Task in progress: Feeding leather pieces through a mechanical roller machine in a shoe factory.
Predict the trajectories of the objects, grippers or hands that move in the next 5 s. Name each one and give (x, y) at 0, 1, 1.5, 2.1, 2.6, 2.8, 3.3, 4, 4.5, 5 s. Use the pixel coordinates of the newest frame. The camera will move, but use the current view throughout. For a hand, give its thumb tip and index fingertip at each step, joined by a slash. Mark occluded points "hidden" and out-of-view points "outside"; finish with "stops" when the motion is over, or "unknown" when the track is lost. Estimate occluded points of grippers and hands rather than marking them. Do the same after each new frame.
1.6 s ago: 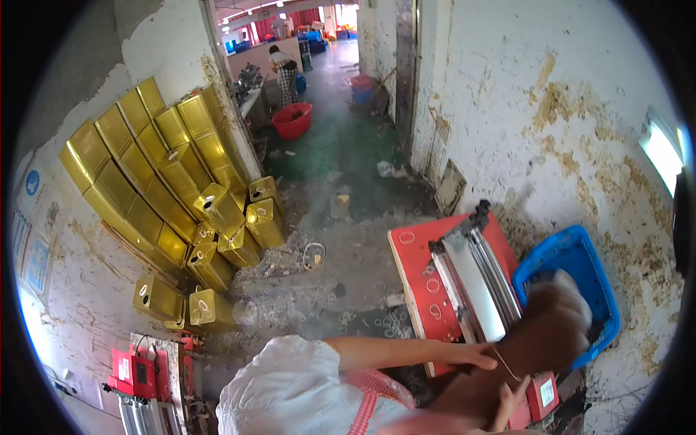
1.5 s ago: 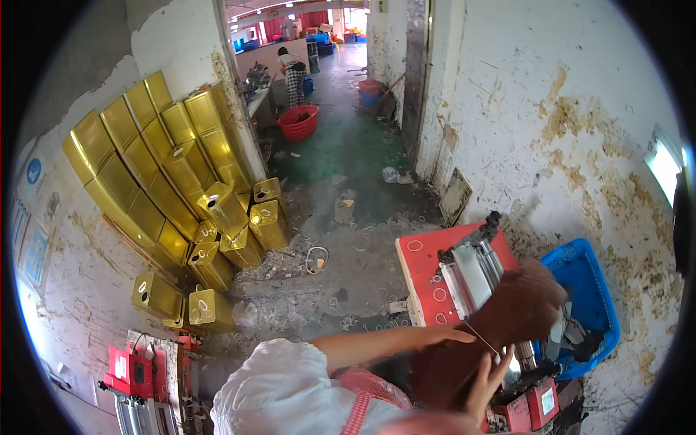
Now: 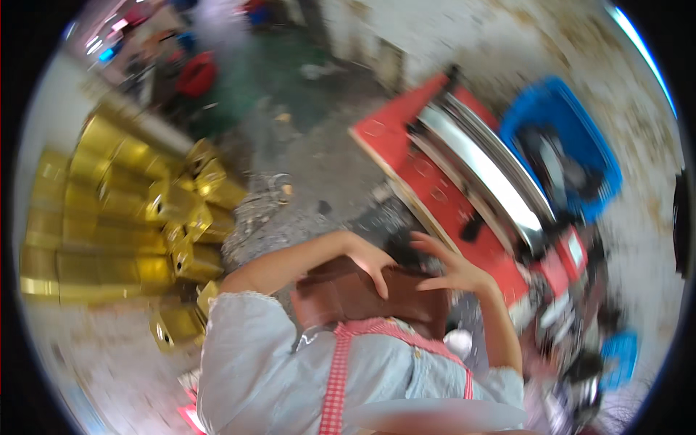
stack of brown and grey leather pieces: (370, 296) (446, 237) (446, 220) (446, 222) (447, 223) (450, 223) (446, 223) (456, 205) (472, 215) (473, 198)
brown leather piece: hidden hidden hidden hidden hidden hidden hidden (468, 191) (510, 183) (528, 143)
left hand: (381, 300)/(402, 289) (312, 204)/(305, 201) (350, 191)/(354, 187) (339, 218)/(342, 220) (248, 235)/(244, 238) (301, 226)/(299, 229) (361, 212)/(364, 209) (464, 110)/(468, 114) (508, 139)/(508, 135) (510, 114)/(517, 125)
right hand: (421, 286)/(418, 237) (473, 261)/(480, 244) (464, 242)/(471, 226) (468, 245)/(472, 228) (469, 246)/(472, 227) (471, 247)/(474, 229) (467, 249)/(471, 235) (483, 219)/(487, 213) (475, 241)/(484, 228) (475, 235)/(482, 222)

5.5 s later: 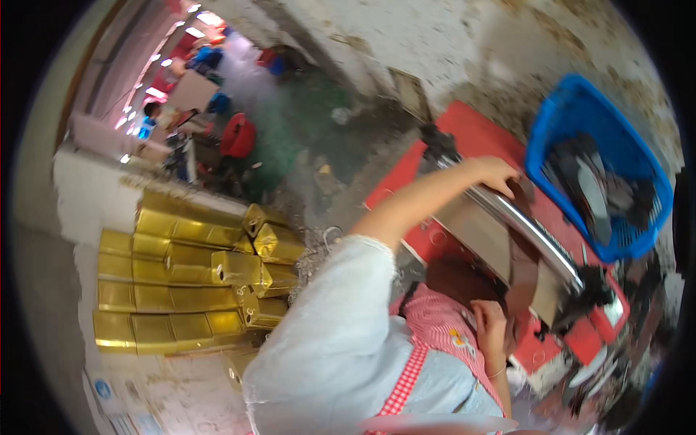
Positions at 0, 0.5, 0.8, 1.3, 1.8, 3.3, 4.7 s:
stack of brown and grey leather pieces: (468, 285) (468, 285) (468, 285) (468, 285) (478, 295) (484, 285) (469, 295)
brown leather piece: (522, 250) (543, 197) hidden hidden hidden hidden hidden
brown leather piece: hidden (470, 278) (514, 245) (552, 200) hidden hidden hidden
brown leather piece: hidden hidden hidden (469, 279) (541, 223) hidden hidden
left hand: (506, 192)/(508, 183) (512, 170)/(520, 175) (503, 195)/(503, 185) (514, 164)/(527, 175) (519, 177)/(526, 167) (514, 195)/(514, 186) (578, 126)/(596, 132)
right hand: (477, 308)/(489, 291) (488, 297)/(495, 284) (482, 300)/(490, 287) (484, 304)/(493, 291) (475, 298)/(486, 282) (478, 302)/(485, 288) (476, 307)/(491, 290)

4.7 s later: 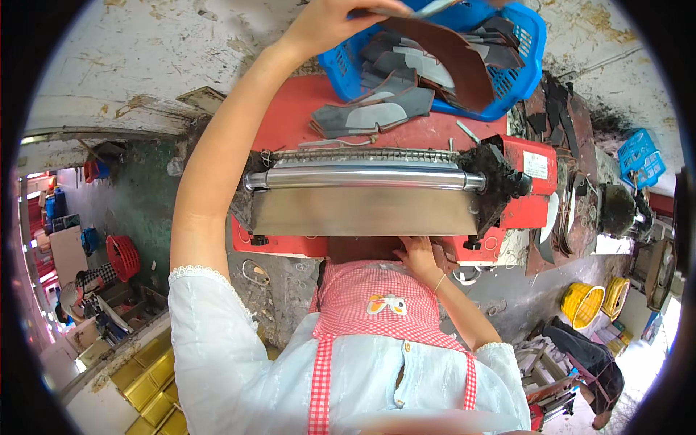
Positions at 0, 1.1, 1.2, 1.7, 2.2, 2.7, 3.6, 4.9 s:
brown leather piece: hidden (394, 155) (398, 135) (368, 117) (363, 125) (363, 125) hidden hidden
brown leather piece: hidden hidden hidden (376, 250) (393, 206) (413, 91) hidden hidden
left hand: (369, 25)/(398, 16) (374, 120)/(380, 112) (376, 99)/(390, 92) (338, 129)/(345, 116) (373, 158)/(371, 152) (353, 66)/(372, 58) (365, 132)/(363, 116) (364, 66)/(384, 59)
right hand: (395, 253)/(396, 230) (404, 248)/(404, 230) (408, 247)/(406, 228) (402, 256)/(402, 246) (411, 274)/(410, 258) (402, 251)/(396, 234) (407, 249)/(410, 234) (393, 263)/(394, 256)

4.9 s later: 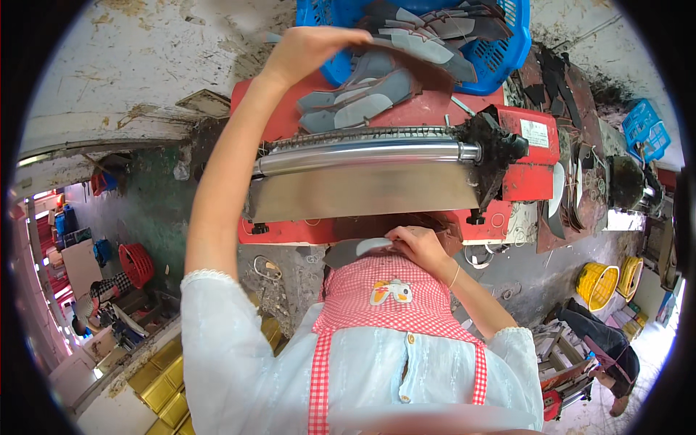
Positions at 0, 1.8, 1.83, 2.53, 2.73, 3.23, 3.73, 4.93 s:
brown leather piece: hidden (379, 230) (379, 230) (404, 162) (394, 111) (350, 96) hidden hidden
brown leather piece: hidden hidden hidden hidden (388, 229) (384, 178) (390, 94) hidden
brown leather piece: hidden hidden hidden hidden hidden hidden (379, 242) (366, 86)
left hand: (343, 45)/(361, 36) (363, 80)/(364, 72) (363, 71)/(364, 64) (376, 122)/(383, 113) (361, 83)/(369, 77) (371, 121)/(373, 117) (352, 64)/(369, 56) (359, 98)/(363, 87)
right hand: (396, 243)/(396, 235) (413, 231)/(412, 217) (413, 234)/(411, 220) (413, 229)/(415, 212) (414, 231)/(412, 221) (411, 243)/(413, 223) (411, 244)/(409, 228) (415, 221)/(421, 201)

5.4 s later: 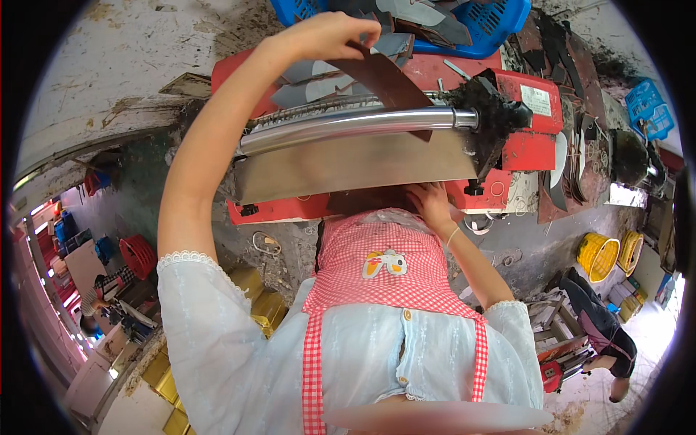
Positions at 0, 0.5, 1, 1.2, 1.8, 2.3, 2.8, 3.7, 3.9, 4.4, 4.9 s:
stack of brown and grey leather pieces: (381, 199) (361, 198) (361, 198) (361, 198) (374, 200) hidden hidden hidden hidden (307, 59) (325, 60)
brown leather piece: (386, 82) (333, 55) hidden hidden hidden hidden hidden hidden hidden hidden hidden
brown leather piece: hidden (373, 162) (386, 78) (377, 35) hidden hidden hidden hidden hidden hidden hidden
brown leather piece: hidden hidden (373, 206) (360, 188) (394, 98) (350, 57) hidden hidden hidden hidden hidden
brown leather piece: hidden hidden hidden hidden hidden (370, 177) (391, 98) hidden hidden hidden hidden
brown leather piece: hidden hidden hidden hidden hidden hidden (367, 206) (371, 79) (364, 42) hidden hidden
left hand: (359, 57)/(370, 45) (361, 86)/(365, 83) (343, 42)/(367, 38) (326, 27)/(343, 22) (364, 76)/(375, 65) (345, 73)/(351, 65) (350, 66)/(356, 51) (332, 49)/(330, 47) (303, 27)/(299, 26) (280, 88)/(276, 84) (300, 110)/(299, 107)
right hand: (412, 196)/(411, 184) (405, 200)/(407, 189) (406, 202)/(405, 193) (399, 209)/(400, 191) (410, 197)/(409, 181) (395, 194)/(397, 175) (401, 204)/(399, 191) (416, 87)/(395, 30) (361, 31)/(328, 15) (337, 63)/(334, 42) (326, 86)/(329, 62)

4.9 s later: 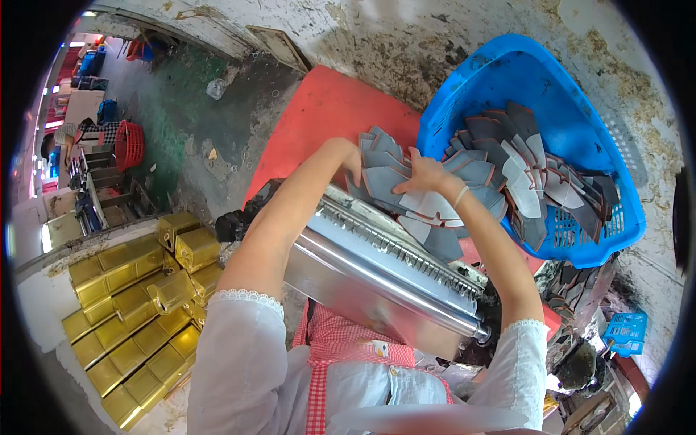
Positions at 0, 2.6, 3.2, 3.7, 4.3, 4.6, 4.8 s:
stack of brown and grey leather pieces: (419, 194) (465, 250) (542, 241) (522, 163) (552, 201) stops
thin rubber band: hidden (439, 292) (498, 203) (533, 172) (555, 185) hidden hidden
bundle of grey and white leather pieces: hidden hidden hidden hidden (523, 323) (529, 330) (540, 325)
left hand: (356, 192)/(355, 178) (349, 303)/(471, 245) (437, 124)/(463, 150) (440, 160)/(443, 152) (337, 215)/(344, 218) (318, 264)/(327, 260) (324, 292)/(332, 288)
right hand: (395, 192)/(412, 160) (452, 245)/(485, 188) (562, 220)/(571, 199) (544, 168)/(529, 170) (531, 341)/(535, 340) (513, 324)/(539, 327) (523, 327)/(543, 330)

